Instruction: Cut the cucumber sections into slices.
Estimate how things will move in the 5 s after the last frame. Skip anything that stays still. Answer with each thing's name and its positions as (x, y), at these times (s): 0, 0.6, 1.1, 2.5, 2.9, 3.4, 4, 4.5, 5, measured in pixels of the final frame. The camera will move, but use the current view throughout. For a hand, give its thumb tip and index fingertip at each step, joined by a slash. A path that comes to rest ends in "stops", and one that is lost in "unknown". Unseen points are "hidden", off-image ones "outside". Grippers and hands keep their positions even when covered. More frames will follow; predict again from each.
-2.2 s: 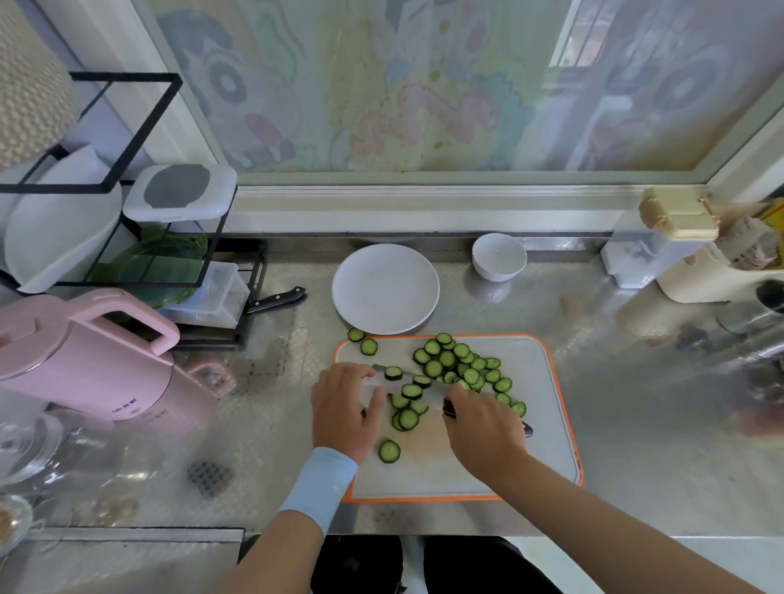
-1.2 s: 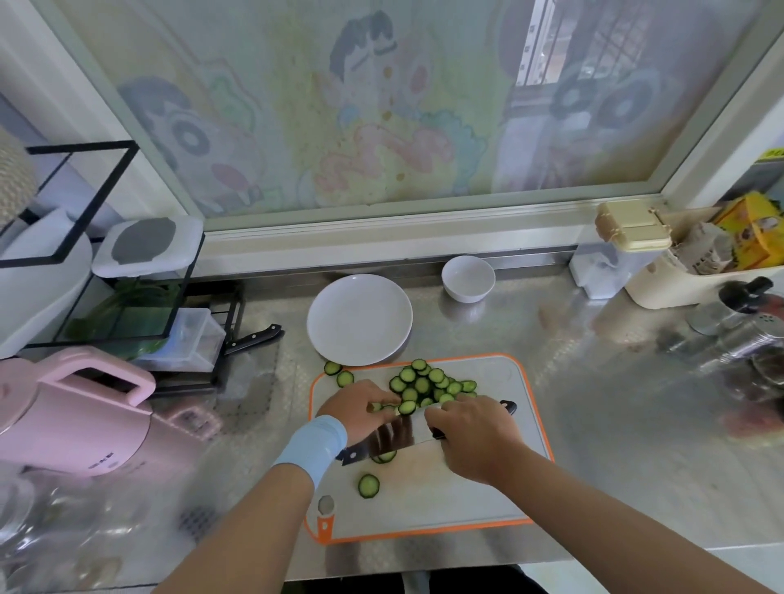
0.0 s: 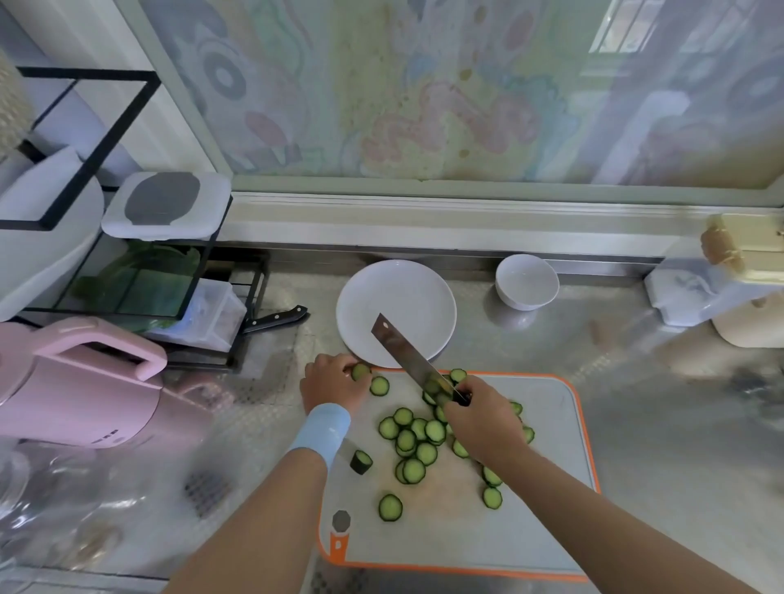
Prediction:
kitchen cleaver with black handle: (419, 366) (413, 387) (365, 481) (395, 453) (383, 457) (381, 474) (384, 470) (383, 464) (389, 485)
cucumber end piece: (361, 462) (362, 457) (315, 459) (378, 458) (378, 453) (374, 453) (375, 454) (375, 453) (369, 458)
left hand: (363, 373)/(360, 367) (378, 465)/(372, 425) (323, 470)/(318, 437) (378, 472)/(382, 460) (373, 464)/(374, 461) stops
right hand: (453, 404)/(454, 405) (437, 423)/(440, 436) (384, 521)/(390, 543) (417, 494)/(405, 466) (411, 492)/(399, 461) (412, 515)/(401, 475) (418, 514)/(402, 482) (404, 490)/(397, 476) (416, 519)/(408, 495)

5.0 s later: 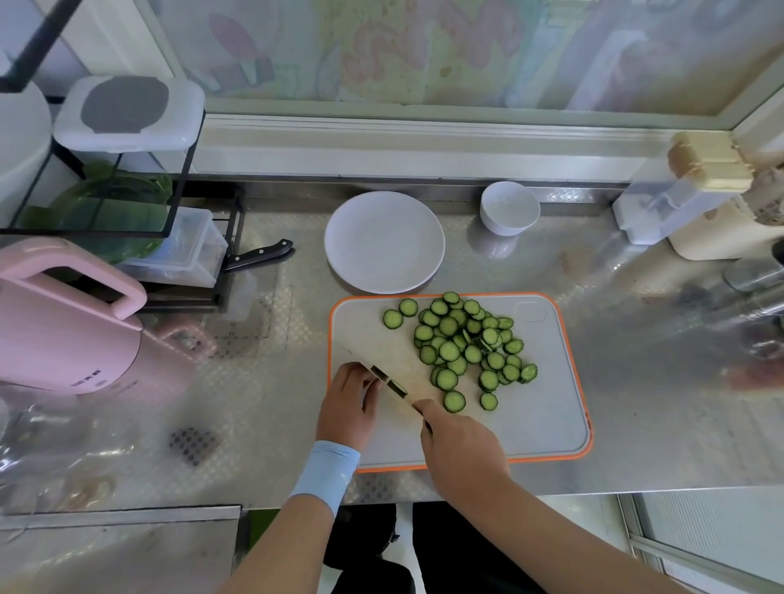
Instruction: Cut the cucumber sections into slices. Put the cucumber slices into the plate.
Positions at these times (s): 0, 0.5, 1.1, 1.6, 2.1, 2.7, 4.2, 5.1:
kitchen cleaver with black handle: (398, 392) (401, 393) (383, 375) (391, 378) (395, 384) (386, 376) (442, 393) (501, 330)
cucumber end piece: (372, 377) (372, 377) (373, 375) (377, 374) (375, 374) (376, 374) (403, 371) (383, 366)
left hand: (376, 380)/(375, 377) (374, 381)/(376, 378) (376, 379)/(375, 377) (375, 380)/(375, 378) (374, 384)/(374, 380) (375, 380)/(373, 379) (433, 380)/(431, 360) (374, 307)/(376, 316)
right hand: (428, 417)/(416, 400) (434, 420)/(421, 404) (412, 396)/(416, 400) (417, 404)/(423, 412) (425, 410)/(431, 417) (415, 397)/(419, 404) (447, 400)/(460, 382) (536, 348)/(544, 355)

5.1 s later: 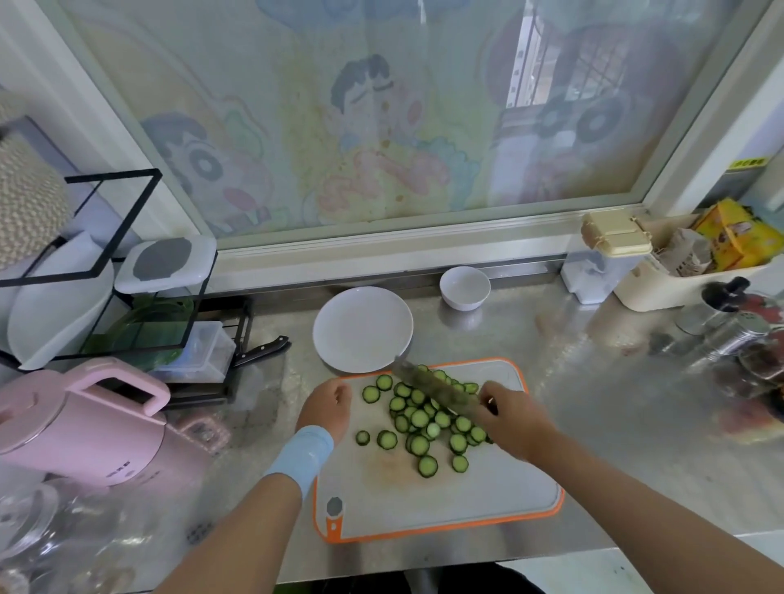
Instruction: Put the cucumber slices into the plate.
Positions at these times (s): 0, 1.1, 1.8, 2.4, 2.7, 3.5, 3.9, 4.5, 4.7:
kitchen cleaver with black handle: (447, 393) (508, 412) (478, 421) (410, 345) (386, 327) (391, 319) (401, 317) (481, 393) (489, 412)
pile of cucumber slices: (429, 416) (429, 416) (438, 412) (401, 329) (374, 307) (353, 317) (419, 415) stops
left hand: (343, 385)/(349, 392) (479, 412)/(472, 376) (489, 423)/(475, 377) (413, 339)/(399, 306) (385, 323)/(379, 297) (377, 326)/(370, 301) (370, 327)/(372, 308) (440, 411)/(432, 375) (459, 457)/(452, 392)
right hand: (477, 406)/(487, 412) (528, 433)/(527, 439) (499, 439)/(498, 453) (424, 344)/(420, 358) (401, 325)/(398, 336) (411, 320)/(413, 334) (425, 319)/(429, 333) (504, 406)/(506, 424) (510, 441)/(516, 455)

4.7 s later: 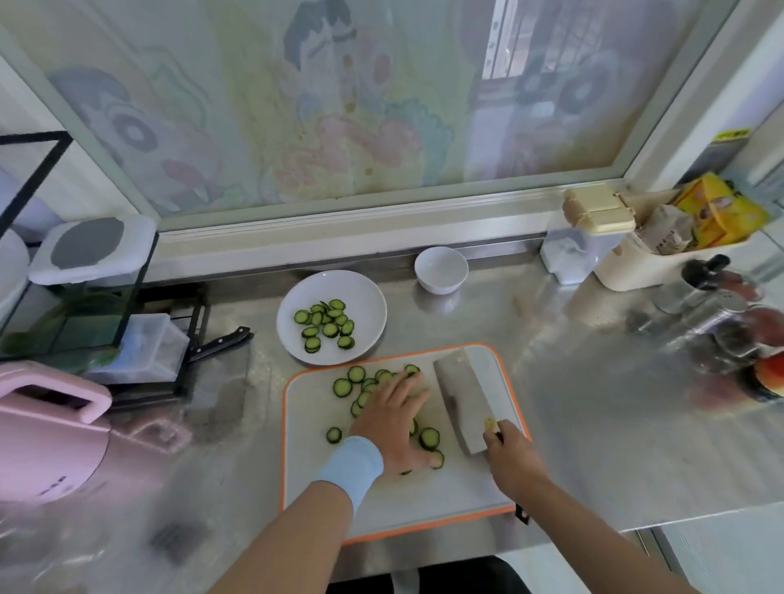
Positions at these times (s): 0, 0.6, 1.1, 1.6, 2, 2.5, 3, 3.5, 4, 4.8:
kitchen cleaver with black handle: (468, 404) (442, 431) (432, 440) (425, 412) (379, 338) (367, 314) (380, 310) (380, 307) (407, 319) (437, 397)
pile of cucumber slices: (392, 410) (397, 411) (406, 412) (403, 389) (362, 322) (349, 308) (333, 313) (329, 321) (329, 321) (378, 417)
left hand: (436, 454)/(428, 385) (422, 434)/(398, 385) (433, 440)/(423, 392) (427, 412)/(420, 374) (380, 338)/(373, 310) (346, 325)/(336, 300) (358, 316)/(358, 293) (352, 306)/(352, 292) (372, 345)/(377, 339) (406, 478)/(399, 394)
right hand: (490, 433)/(496, 449) (449, 459)/(453, 471) (442, 459)/(447, 474) (439, 423)/(446, 446) (392, 347)/(397, 361) (379, 314)/(380, 328) (399, 315)/(402, 326) (401, 311)/(405, 323) (437, 334)/(442, 342) (454, 418)/(460, 434)

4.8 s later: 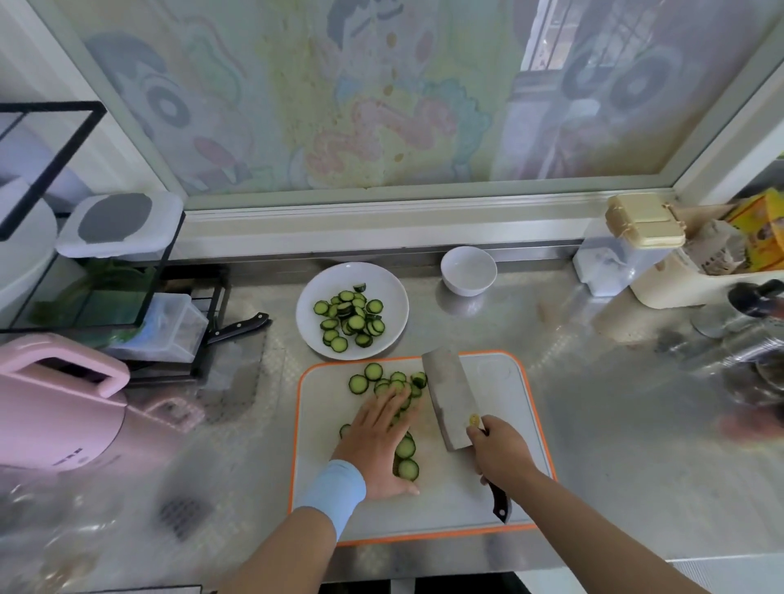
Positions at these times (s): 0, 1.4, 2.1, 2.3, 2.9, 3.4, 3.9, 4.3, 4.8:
kitchen cleaver with black handle: (456, 404) (424, 409) (411, 406) (402, 367) (385, 307) (393, 305) (392, 303) (401, 294) (414, 351)
pile of cucumber slices: (392, 416) (387, 407) (391, 381) (382, 340) (362, 307) (368, 313) (349, 311) stops
left hand: (418, 484)/(418, 398) (393, 398)/(375, 361) (404, 381)/(385, 339) (395, 337)/(376, 301) (350, 291)/(340, 271) (362, 292)/(361, 276) (369, 302)/(370, 289) (357, 304)/(364, 289) (389, 428)/(377, 380)
right hand: (473, 427)/(477, 445) (441, 420)/(447, 437) (427, 406)/(432, 430) (419, 363)/(421, 385) (403, 299)/(407, 316) (417, 304)/(421, 316) (420, 306)/(423, 315) (413, 307)/(425, 316) (437, 376)/(439, 388)

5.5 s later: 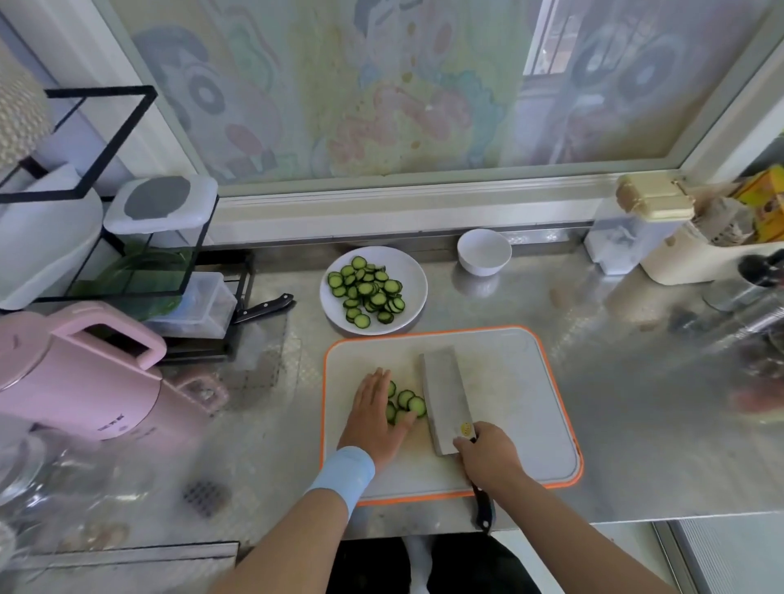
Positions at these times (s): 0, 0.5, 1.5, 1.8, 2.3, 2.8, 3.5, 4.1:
kitchen cleaver with black handle: (450, 408) (451, 405) (404, 374) (403, 291) (404, 274) (415, 260) (411, 267) (498, 370)
pile of cucumber slices: (366, 291) (366, 291) (389, 361) (381, 288) (376, 282) (378, 292) (371, 290) (371, 290)
left hand: (408, 410)/(385, 367) (413, 415)/(390, 369) (404, 359)/(396, 327) (403, 277)/(395, 254) (390, 271)/(388, 247) (379, 277)/(368, 257) (369, 286)/(354, 265) (374, 390)/(360, 364)
right hand: (457, 441)/(458, 448) (464, 434)/(464, 445) (408, 399)/(410, 410) (406, 311)/(407, 322) (417, 287)/(414, 296) (434, 276)/(435, 286) (433, 279)/(436, 289) (520, 382)/(513, 399)

